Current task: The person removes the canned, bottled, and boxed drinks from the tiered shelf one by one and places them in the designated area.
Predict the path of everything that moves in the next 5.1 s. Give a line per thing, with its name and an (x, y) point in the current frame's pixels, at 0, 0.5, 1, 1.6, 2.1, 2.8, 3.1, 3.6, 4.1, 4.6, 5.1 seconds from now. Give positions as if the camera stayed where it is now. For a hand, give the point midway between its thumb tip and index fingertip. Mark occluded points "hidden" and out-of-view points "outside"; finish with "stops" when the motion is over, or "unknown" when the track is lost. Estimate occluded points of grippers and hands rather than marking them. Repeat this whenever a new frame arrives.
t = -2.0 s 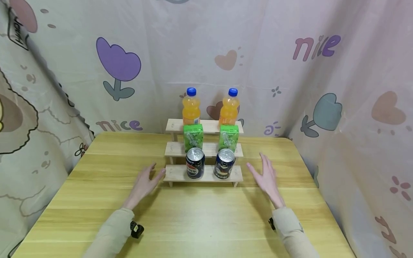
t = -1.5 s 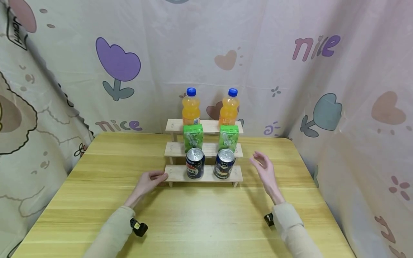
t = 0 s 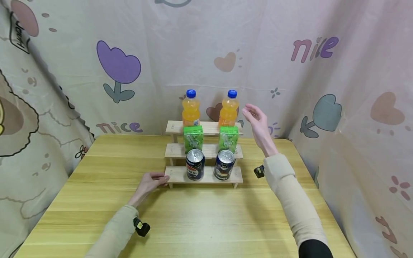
orange drink bottle with blue cap: (228, 110) (228, 110) (228, 111) (229, 111) (231, 109) (255, 114) (266, 123) (274, 138) (271, 145) (270, 149) (269, 150)
right hand: (242, 107) (233, 96) (226, 94) (225, 95) (230, 93) (256, 99) (268, 108) (276, 123) (274, 133) (274, 136) (273, 137)

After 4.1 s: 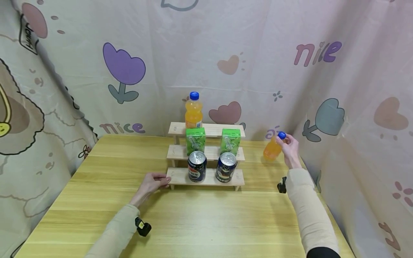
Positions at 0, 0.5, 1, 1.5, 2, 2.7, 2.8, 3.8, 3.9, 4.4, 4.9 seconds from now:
orange drink bottle with blue cap: (194, 113) (194, 113) (194, 113) (194, 113) (194, 113) (194, 113) (194, 113) (194, 113) (193, 113) (195, 112) (216, 102)
right hand: (276, 135) (276, 139) (275, 140) (277, 129) (277, 108) (222, 94) (218, 94) (186, 97) (186, 97) (188, 97) (214, 84)

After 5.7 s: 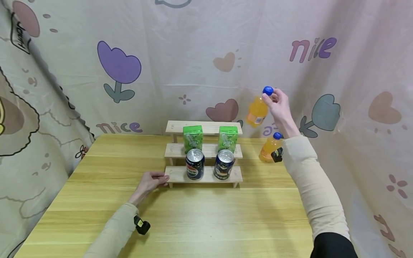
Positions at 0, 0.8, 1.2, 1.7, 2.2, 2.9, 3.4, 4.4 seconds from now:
orange drink bottle with blue cap: (259, 108) (256, 138) (253, 146) stops
green drink carton: (228, 138) (228, 138) (228, 138) (228, 138) (228, 138) (228, 138) (229, 138) (238, 138)
right hand: (260, 92) (258, 126) (256, 135) (254, 135) (254, 129) (232, 126) (227, 129) (242, 132)

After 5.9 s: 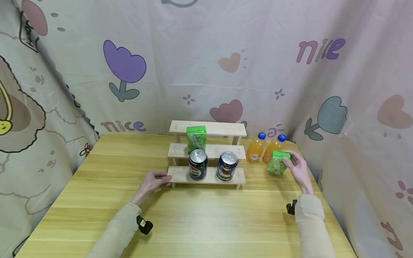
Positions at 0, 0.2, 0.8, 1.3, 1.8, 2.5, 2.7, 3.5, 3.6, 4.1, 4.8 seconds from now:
right hand: (281, 156) (282, 156) (282, 156) (284, 156) (286, 145) (253, 131) (237, 129) (197, 130) (195, 130) (192, 131) (200, 128)

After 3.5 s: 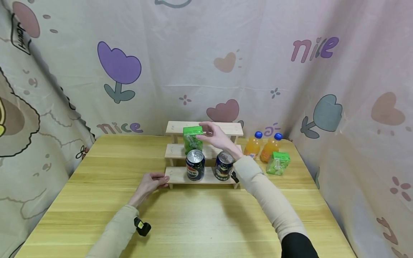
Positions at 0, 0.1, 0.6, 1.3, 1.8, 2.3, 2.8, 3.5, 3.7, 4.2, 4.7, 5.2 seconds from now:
green drink carton: (193, 138) (193, 138) (193, 138) (199, 135) (222, 133) (252, 137) (259, 147) (254, 158) stops
right hand: (193, 130) (191, 130) (189, 131) (197, 128) (222, 127) (255, 132) (262, 140) (254, 150) (254, 150) (255, 152) (256, 152) (246, 150)

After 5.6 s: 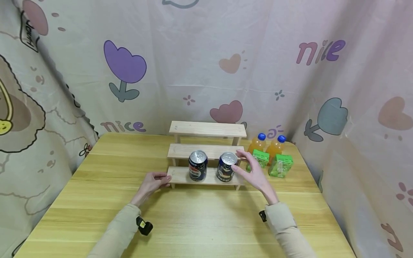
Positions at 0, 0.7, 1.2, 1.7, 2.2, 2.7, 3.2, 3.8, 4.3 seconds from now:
dark soda can: (226, 167) (227, 166) (227, 167) (242, 169) (266, 171) (278, 174) (284, 177) stops
right hand: (232, 160) (223, 164) (223, 164) (239, 165) (264, 167) (278, 171) (284, 174) (286, 176) (286, 170)

